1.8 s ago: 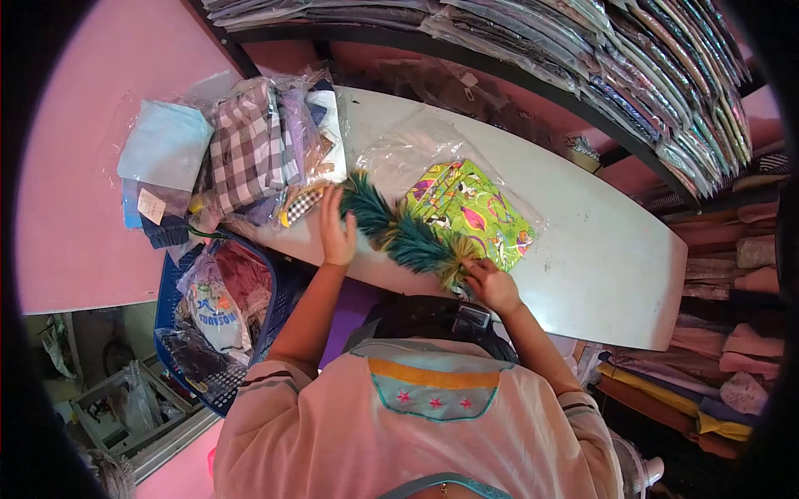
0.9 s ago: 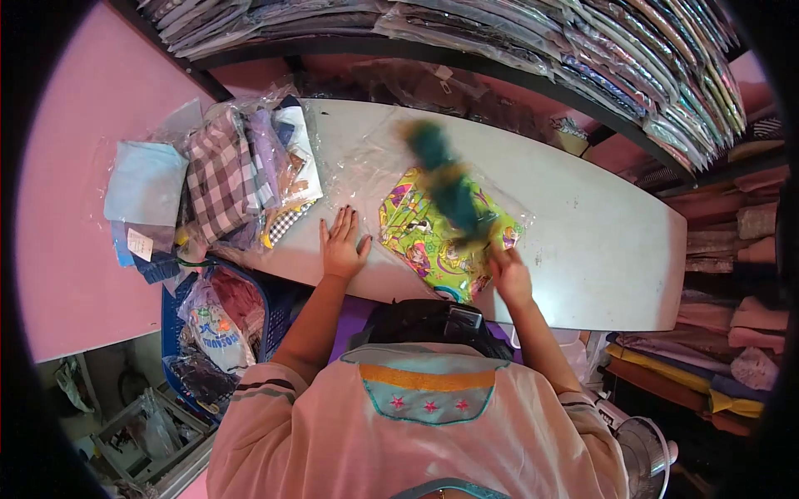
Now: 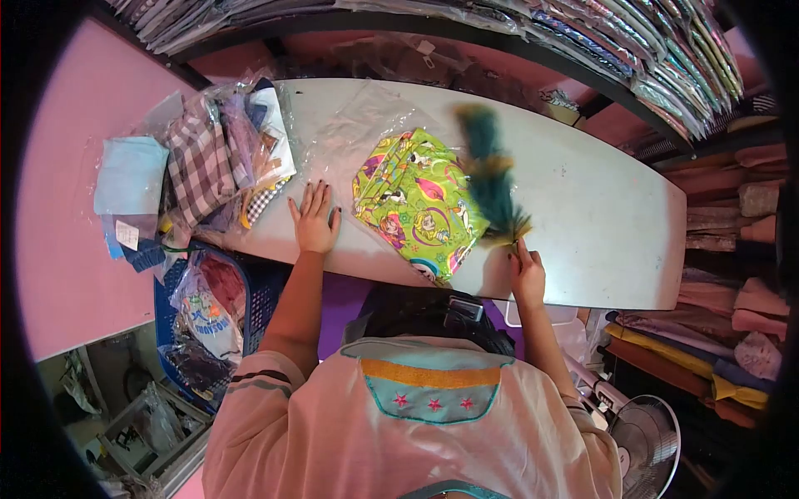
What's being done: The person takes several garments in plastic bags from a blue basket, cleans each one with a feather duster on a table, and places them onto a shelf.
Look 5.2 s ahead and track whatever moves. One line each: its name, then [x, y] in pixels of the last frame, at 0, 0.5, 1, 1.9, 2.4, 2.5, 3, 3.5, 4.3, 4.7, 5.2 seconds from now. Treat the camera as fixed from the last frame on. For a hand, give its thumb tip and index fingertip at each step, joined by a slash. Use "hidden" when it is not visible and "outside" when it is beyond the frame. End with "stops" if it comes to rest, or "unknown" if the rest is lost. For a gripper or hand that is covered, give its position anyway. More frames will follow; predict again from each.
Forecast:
green and yellow feather duster: [493, 187] [444, 211] [412, 190] [579, 184] stops
bagged lime green cartoon-print garment: [417, 203] [417, 203] [417, 203] [422, 202] [419, 187] [414, 151] [422, 163] [428, 166] [429, 154] [437, 186] [422, 197]
right hand: [514, 259]/[520, 239] [492, 277]/[492, 256] [477, 243]/[473, 221] [502, 209]/[511, 202] [462, 125]/[464, 118] [496, 99]/[499, 94] [476, 245]/[473, 240] [481, 222]/[485, 215] [489, 204]/[490, 196] [531, 150]/[539, 145] [485, 207]/[504, 187]

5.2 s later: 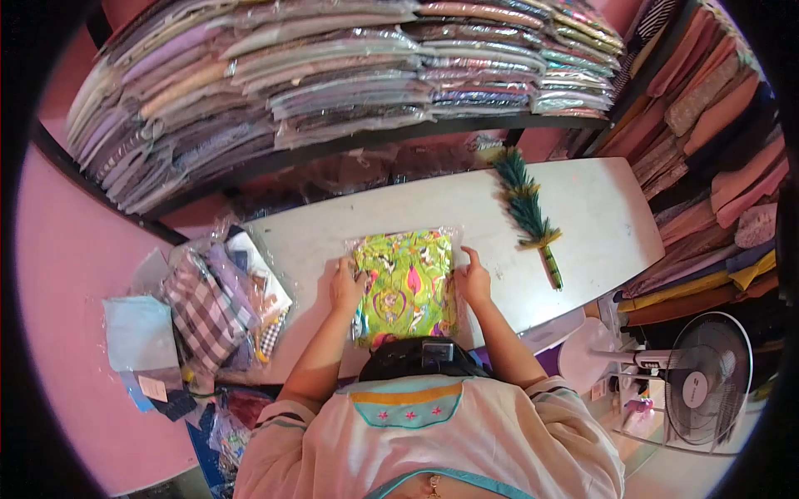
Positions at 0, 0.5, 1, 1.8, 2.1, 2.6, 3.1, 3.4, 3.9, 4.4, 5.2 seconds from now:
bagged lime green cartoon-print garment: [404, 286] [401, 287] [423, 242] outside outside outside hidden hidden hidden hidden hidden
left hand: [363, 274]/[349, 261] [358, 280]/[351, 268] [372, 273]/[374, 251] outside outside outside [374, 429]/[358, 423] [286, 426]/[271, 417] [272, 484]/[279, 483] [274, 496]/outside [257, 498]/outside
right hand: [458, 271]/[466, 248] [453, 267]/[464, 235] [491, 226]/[480, 212] outside outside outside [577, 155]/[562, 141] [490, 229]/[468, 207] [362, 333]/[357, 301] stops

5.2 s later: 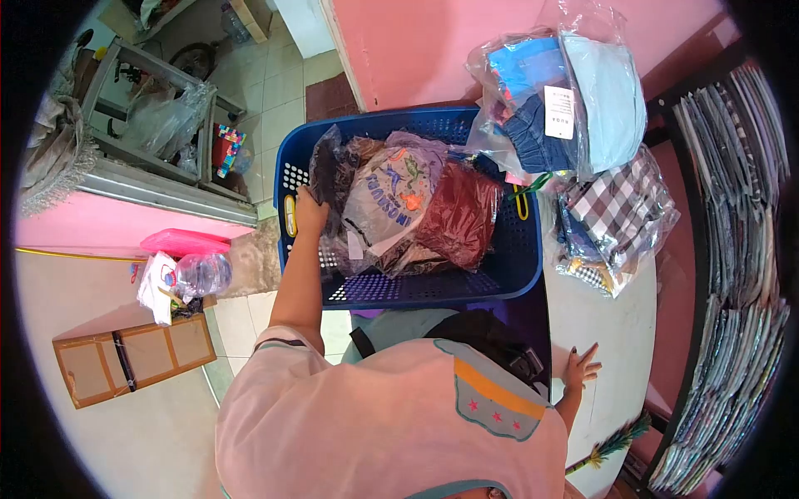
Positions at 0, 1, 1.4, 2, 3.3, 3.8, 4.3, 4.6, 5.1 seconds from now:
green and yellow feather duster: [607, 447] [607, 447] [607, 447] [607, 447] [607, 447] [615, 440] [635, 395] [600, 352] [638, 364]
bagged brown garment with white tag: [360, 152] [360, 152] [357, 173] [355, 194] [443, 250] [621, 356] [612, 350] [624, 347] [633, 352]
bagged black patterned garment: [332, 193] [468, 212] [468, 212] [468, 212] hidden hidden hidden hidden hidden
bagged grey dinosaur-print garment: [395, 193] [392, 209] [370, 190] [467, 211] stops
left hand: [325, 202]/[307, 187] [373, 220]/[368, 194] [352, 207]/[356, 176] [370, 200]/[358, 199] [419, 268]/[392, 228] [596, 345]/[590, 334] [581, 316]/[576, 310] [579, 306]/[580, 302] [612, 328]/[624, 321]

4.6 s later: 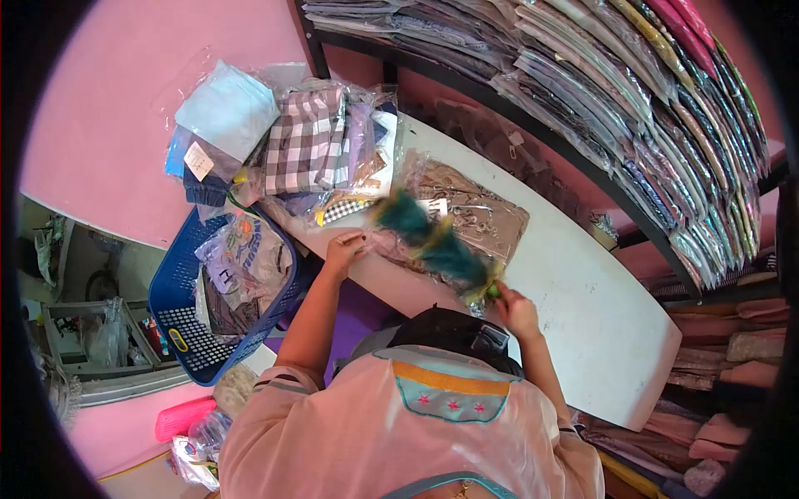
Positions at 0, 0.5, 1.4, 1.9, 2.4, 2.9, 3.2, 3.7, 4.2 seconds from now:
green and yellow feather duster: [439, 251] [510, 217] [475, 262] [520, 251] [461, 255] [561, 263] [455, 272] [515, 245] [528, 254]
bagged brown garment with white tag: [459, 222] [441, 221] [478, 247] [464, 244] [482, 239] [477, 245] [480, 246] [466, 248] [471, 260]
left hand: [361, 239]/[362, 235] [396, 227]/[400, 210] [429, 196]/[423, 202] [419, 200]/[415, 194] [411, 193]/[409, 193] [439, 182]/[438, 186] [408, 172]/[417, 177] [397, 286]/[399, 281] [422, 309]/[417, 316]
right hand: [498, 302]/[499, 282] [511, 281]/[519, 272] [513, 324]/[520, 312] [517, 318]/[527, 308] [498, 316]/[506, 302] [542, 318]/[552, 313] [501, 329]/[507, 314] [518, 317]/[526, 305] [531, 317]/[540, 303]

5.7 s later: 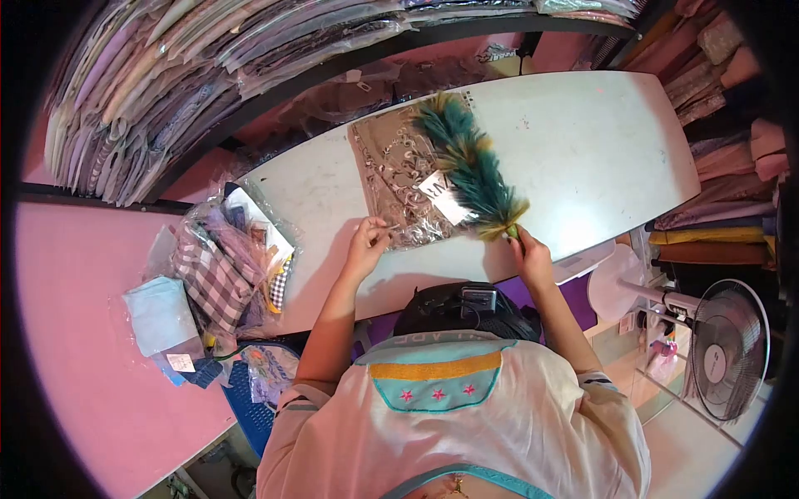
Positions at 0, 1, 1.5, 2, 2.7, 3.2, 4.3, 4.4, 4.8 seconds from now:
green and yellow feather duster: [472, 172] [548, 169] [590, 152] [590, 152] [554, 141] [537, 123] [432, 293] [428, 261] [435, 194]
bagged brown garment with white tag: [409, 175] [437, 171] [430, 169] [423, 170] [426, 203] stops
left hand: [388, 237]/[386, 228] [375, 222]/[366, 213] [389, 249]/[390, 225] [327, 202]/[320, 200] [351, 181]/[333, 168] [361, 284]/[365, 279] [334, 322]/[328, 313] [335, 324]/[327, 316] [345, 332]/[338, 325]
right hand: [512, 240]/[515, 224] [556, 230]/[563, 224] [493, 230]/[490, 216] [511, 129]/[517, 105] [578, 165]/[597, 148] [563, 191]/[569, 175] [516, 262]/[496, 253] [516, 247]/[500, 235] [512, 220]/[503, 199]

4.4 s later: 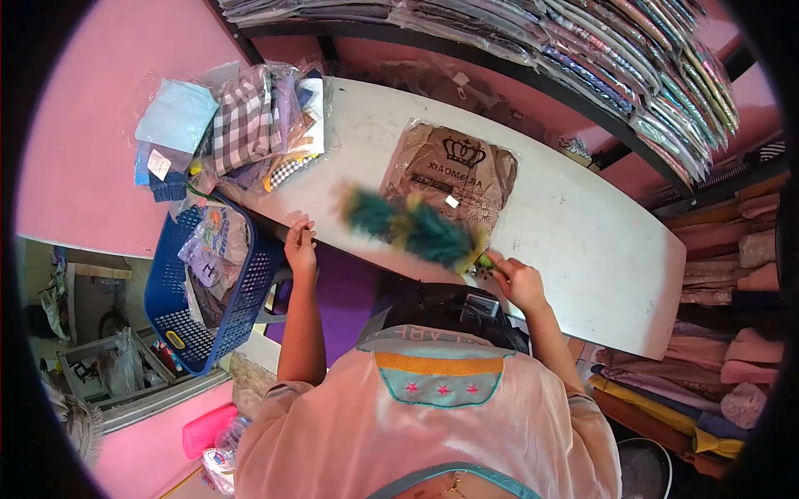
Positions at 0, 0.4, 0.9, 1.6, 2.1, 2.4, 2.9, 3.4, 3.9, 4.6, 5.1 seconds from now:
green and yellow feather duster: [422, 232] [465, 187] [429, 203] [495, 191] [439, 223] [434, 246] [498, 254] [456, 235] [484, 215] [461, 177] [589, 230]
bagged brown garment with white tag: [447, 190] [447, 190] [447, 190] [447, 190] [448, 194] [450, 192] [446, 196] [461, 207] [461, 211] [460, 213] [458, 204]
left hand: [308, 229]/[307, 219] [311, 241]/[310, 232] [316, 253]/[316, 245] [374, 217]/[378, 202] [381, 226]/[392, 203] [382, 227]/[394, 202] [375, 236]/[382, 228] [368, 176]/[376, 173] [377, 175]/[379, 174] [404, 195]/[407, 171] [404, 192]/[417, 167]
right hand: [495, 273]/[490, 254] [506, 251]/[510, 231] [487, 257]/[484, 236] [511, 270]/[517, 249] [474, 297]/[482, 277] [451, 325]/[463, 308] [463, 319]/[481, 308] [450, 321]/[463, 304] [472, 294]/[485, 275] [472, 250]/[480, 230] [565, 276]/[584, 266]

